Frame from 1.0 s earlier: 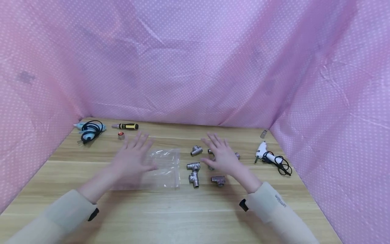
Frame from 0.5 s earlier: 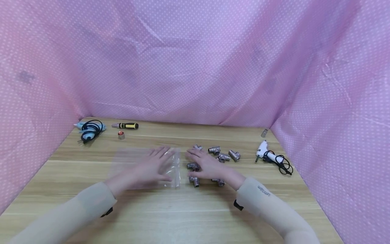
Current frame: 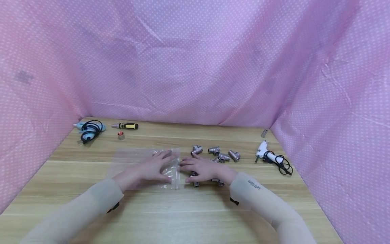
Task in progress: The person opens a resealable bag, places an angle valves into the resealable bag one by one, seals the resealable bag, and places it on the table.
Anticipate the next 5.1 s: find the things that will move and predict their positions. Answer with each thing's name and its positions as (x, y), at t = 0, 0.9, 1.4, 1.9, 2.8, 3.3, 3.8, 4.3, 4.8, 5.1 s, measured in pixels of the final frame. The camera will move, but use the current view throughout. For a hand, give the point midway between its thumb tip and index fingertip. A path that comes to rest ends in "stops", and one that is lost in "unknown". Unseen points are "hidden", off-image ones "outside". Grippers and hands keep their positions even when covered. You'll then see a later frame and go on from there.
clear resealable plastic bag: (146, 169) (147, 169) (146, 169) (148, 168) (151, 168) (153, 165) (153, 166) (154, 166) (156, 163) (156, 163)
left hand: (173, 169) (170, 169) (166, 169) (160, 160) (153, 162) (163, 157) (162, 150) (160, 151) (156, 152) (159, 153)
right hand: (179, 177) (178, 179) (174, 175) (176, 168) (181, 163) stops

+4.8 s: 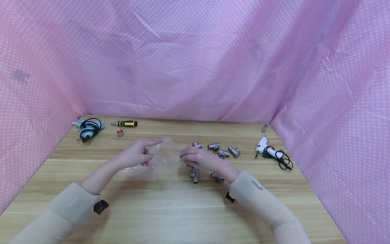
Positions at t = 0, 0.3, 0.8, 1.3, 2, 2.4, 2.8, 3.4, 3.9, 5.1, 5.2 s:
chrome angle valve: (194, 175) (194, 175) (194, 175) (194, 175) (195, 174) (195, 158) (177, 147) (175, 155) (170, 157) (159, 171) (159, 171)
left hand: (155, 149) (158, 150) (157, 146) (160, 146) (160, 148) (162, 149) (164, 150) (165, 149) (167, 147) (162, 149) (162, 149)
right hand: (180, 163) (179, 163) (193, 157) (194, 173) (194, 172) (195, 158) (177, 149) (172, 157) (170, 159) (188, 150) (190, 153)

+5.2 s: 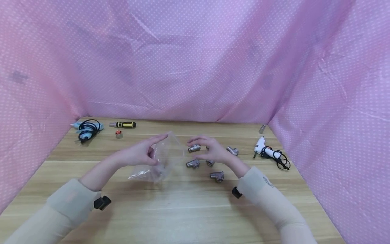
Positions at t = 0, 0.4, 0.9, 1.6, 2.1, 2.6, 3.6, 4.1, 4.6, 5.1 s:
chrome angle valve: (193, 164) (193, 164) (193, 164) (196, 145) (185, 137) (177, 143) (155, 163) stops
left hand: (161, 150) (160, 149) (161, 147) (161, 144) stops
right hand: (189, 153) (193, 166) (193, 166) (195, 146) (185, 136) (172, 145) (177, 145) (200, 146) (211, 162) (214, 179)

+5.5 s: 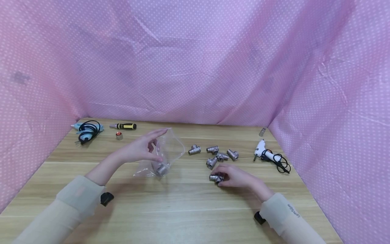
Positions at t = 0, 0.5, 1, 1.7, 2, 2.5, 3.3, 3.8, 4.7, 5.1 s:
chrome angle valve: (217, 178) (215, 164) (209, 150) (179, 145) (177, 145) (170, 166) stops
right hand: (214, 181) (213, 167) (202, 152) (177, 147) (174, 147) (175, 147) (199, 149) (210, 160) (209, 162) (206, 157)

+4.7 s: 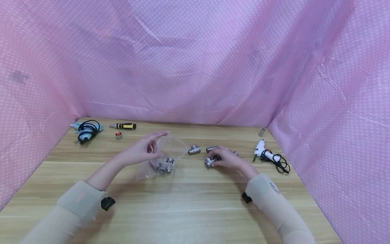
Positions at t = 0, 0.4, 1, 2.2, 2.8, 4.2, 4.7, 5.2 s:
chrome angle valve: (211, 161) (208, 156) (206, 137) (178, 152) (177, 163) stops
chrome angle valve: (194, 150) (194, 150) (194, 150) (194, 150) (194, 150) (194, 150) (200, 146) (201, 138)
right hand: (209, 162) (206, 157) (204, 139) (173, 151) (182, 145) (193, 150) (198, 146) (200, 137)

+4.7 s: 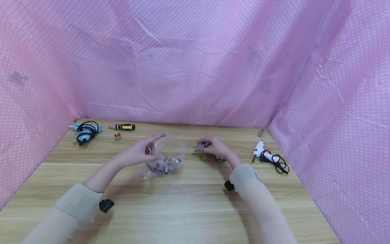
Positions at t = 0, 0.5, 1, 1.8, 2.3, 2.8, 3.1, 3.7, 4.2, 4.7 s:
chrome angle valve: (199, 146) (200, 138) (189, 136) (168, 161) stops
right hand: (198, 146) (199, 138) (188, 136) (167, 149) (182, 143) (209, 147) (221, 152) (224, 159) (221, 158) (222, 156)

